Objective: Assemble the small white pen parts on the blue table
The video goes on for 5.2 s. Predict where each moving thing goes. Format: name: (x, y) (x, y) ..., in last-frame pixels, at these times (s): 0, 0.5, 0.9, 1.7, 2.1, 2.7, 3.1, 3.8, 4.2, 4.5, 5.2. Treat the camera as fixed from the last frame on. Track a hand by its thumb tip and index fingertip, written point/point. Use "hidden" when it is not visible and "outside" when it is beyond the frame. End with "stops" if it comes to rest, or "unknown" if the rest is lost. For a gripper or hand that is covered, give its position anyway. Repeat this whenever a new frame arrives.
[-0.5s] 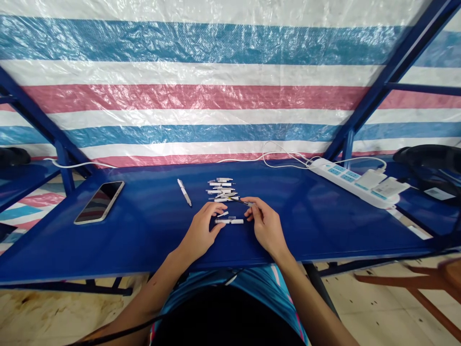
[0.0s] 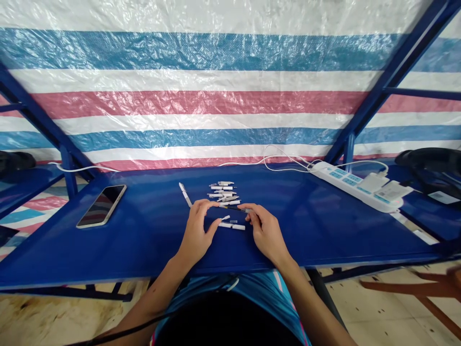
grey pen tip section: (246, 210) (242, 213) (240, 208) (241, 207) (241, 207) (242, 204) (238, 207) (235, 209) stops
thin ink refill: (230, 207) (229, 213) (227, 204) (216, 204) (212, 204) (222, 212) hidden hidden hidden hidden hidden
left hand: (217, 216)/(220, 206) (217, 213)/(222, 213) (215, 205)/(220, 208) (203, 200)/(206, 205) (198, 197)/(202, 201) (213, 207)/(216, 213) (223, 225)/(224, 219) (224, 222)/(222, 222) (223, 221)/(220, 221) stops
right hand: (251, 210)/(235, 207) (246, 214)/(230, 212) (243, 209)/(228, 208) (243, 206)/(234, 208) (243, 205)/(233, 207) (243, 203)/(236, 202) (239, 206)/(235, 206) (238, 206)/(232, 207) (241, 205)/(237, 206) stops

